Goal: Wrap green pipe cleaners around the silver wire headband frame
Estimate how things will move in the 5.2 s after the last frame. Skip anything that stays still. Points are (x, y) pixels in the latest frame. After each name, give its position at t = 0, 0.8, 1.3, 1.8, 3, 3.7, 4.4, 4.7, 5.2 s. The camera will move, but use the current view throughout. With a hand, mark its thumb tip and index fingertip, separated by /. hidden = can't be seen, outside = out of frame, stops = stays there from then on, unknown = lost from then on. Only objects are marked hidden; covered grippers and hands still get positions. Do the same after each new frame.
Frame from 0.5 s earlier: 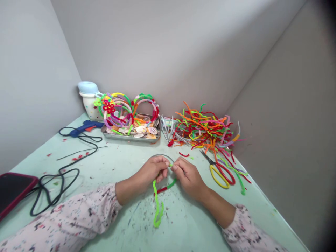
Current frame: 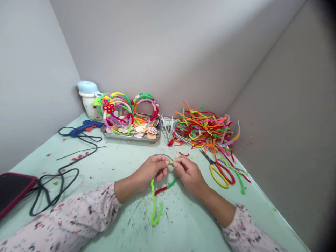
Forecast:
lime green pipe cleaner: (154, 203) (154, 203) (154, 202) (153, 202) (152, 191) (155, 187) (153, 185) (154, 186) (163, 179)
left hand: (171, 162)/(170, 166) (172, 167)/(171, 170) (171, 164)/(169, 168) (173, 165)/(171, 170) (174, 164)/(175, 172) (175, 167)/(175, 171) (175, 166)/(177, 175) (176, 165)/(177, 174) (175, 167)/(176, 171)
right hand: (175, 163)/(174, 168) (177, 162)/(179, 171) (174, 164)/(175, 166) (176, 161)/(178, 169) (177, 158)/(175, 160) (181, 154)/(180, 160) (188, 150)/(188, 158) (188, 150)/(188, 159) (194, 148)/(191, 154)

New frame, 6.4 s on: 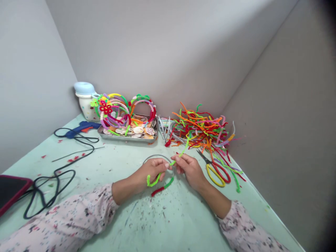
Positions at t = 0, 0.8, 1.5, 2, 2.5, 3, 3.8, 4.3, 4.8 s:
lime green pipe cleaner: (173, 164) (176, 164) (176, 161) (180, 159) (182, 158) (184, 157) (186, 154) (187, 153) (182, 148)
left hand: (172, 163)/(171, 169) (175, 171)/(171, 175) (172, 166)/(172, 171) (176, 176)/(171, 178) (174, 176)/(170, 176) (177, 183)/(174, 177) (176, 184)/(174, 179) (176, 182)/(174, 180) (175, 176)/(175, 176)
right hand: (176, 157)/(172, 159) (184, 150)/(181, 157) (178, 156)/(172, 160) (182, 153)/(179, 160) (184, 151)/(182, 158) (187, 151)/(183, 157) (188, 149)/(185, 155) (189, 148)/(186, 154) (175, 160)/(172, 163)

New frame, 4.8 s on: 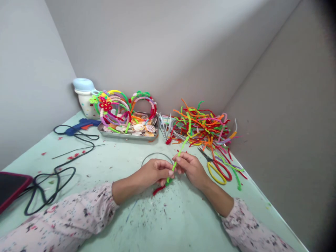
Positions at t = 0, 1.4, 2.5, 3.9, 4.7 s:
lime green pipe cleaner: (183, 146) (190, 147) (192, 145) (194, 142) (193, 138)
left hand: (176, 173)/(176, 174) (172, 165)/(176, 172) (172, 167)/(175, 171) (171, 161)/(171, 167) (173, 167)/(172, 171)
right hand: (176, 158)/(173, 161) (184, 151)/(183, 159) (178, 158)/(177, 160) (178, 157)/(178, 161) (176, 159)/(177, 164)

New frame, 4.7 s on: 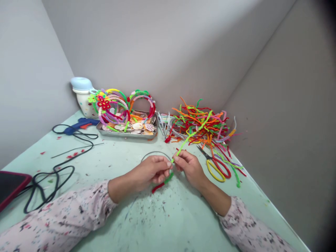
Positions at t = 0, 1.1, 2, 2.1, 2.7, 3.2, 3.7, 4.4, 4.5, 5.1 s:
lime green pipe cleaner: (192, 136) (196, 136) (186, 135) (184, 136) (191, 137) (194, 134) (187, 136) (194, 141) (194, 142) (193, 146)
left hand: (172, 165)/(171, 169) (166, 159)/(170, 166) (169, 169)/(167, 171) (168, 171)/(166, 174) (169, 163)/(166, 168) (168, 161)/(171, 165) (168, 165)/(168, 170) (171, 165)/(169, 169) (171, 166)/(169, 169) (166, 161)/(165, 166)
right hand: (174, 157)/(175, 162) (176, 155)/(175, 158) (174, 158)/(178, 165) (174, 159)/(178, 166) (175, 155)/(178, 162) (176, 155)/(176, 160) (176, 154)/(180, 163) (178, 154)/(174, 151) (180, 152)/(176, 151) (180, 149)/(181, 158)

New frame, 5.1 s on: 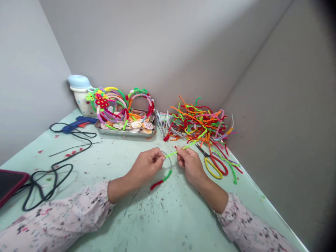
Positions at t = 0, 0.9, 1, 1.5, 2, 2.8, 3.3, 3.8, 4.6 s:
lime green pipe cleaner: (191, 143) (184, 144) (184, 143) (181, 149) (180, 153) (172, 159) (171, 160) (156, 175) (150, 181)
left hand: (165, 158)/(164, 163) (167, 159)/(167, 162) (167, 158)/(167, 162) (168, 161)/(168, 166) (169, 164)/(169, 169) (169, 160)/(172, 166) (171, 160)/(172, 167) stops
right hand: (178, 146)/(179, 156) (183, 145)/(182, 146) (183, 145)/(183, 146) (184, 144)/(186, 149) (187, 143)/(186, 144) (188, 141)/(184, 143) (190, 141)/(190, 143) (181, 145)/(176, 148) (186, 142)/(183, 144)

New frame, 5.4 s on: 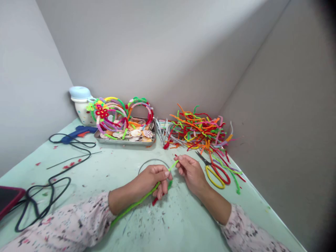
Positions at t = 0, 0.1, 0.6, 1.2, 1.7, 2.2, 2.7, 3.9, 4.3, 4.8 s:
lime green pipe cleaner: (146, 196) (147, 197) (146, 199) (150, 195) (156, 190) (159, 189) (164, 180) (184, 158) (194, 155) (195, 156)
left hand: (173, 173)/(172, 180) (173, 174)/(173, 180) (170, 169)/(172, 175) (169, 168)/(171, 176) (169, 171)/(169, 174) (171, 174)/(169, 176) (169, 170)/(171, 174) (168, 168)/(168, 174) (166, 167)/(165, 167) (164, 163)/(161, 165)
right hand: (179, 156)/(175, 160) (180, 156)/(176, 160) (177, 158)/(174, 161) (173, 161)/(172, 166) (177, 159)/(175, 164) (177, 159)/(175, 162) (178, 158)/(177, 160) (178, 159)/(176, 159) (179, 158)/(177, 158) (177, 160)/(174, 160)

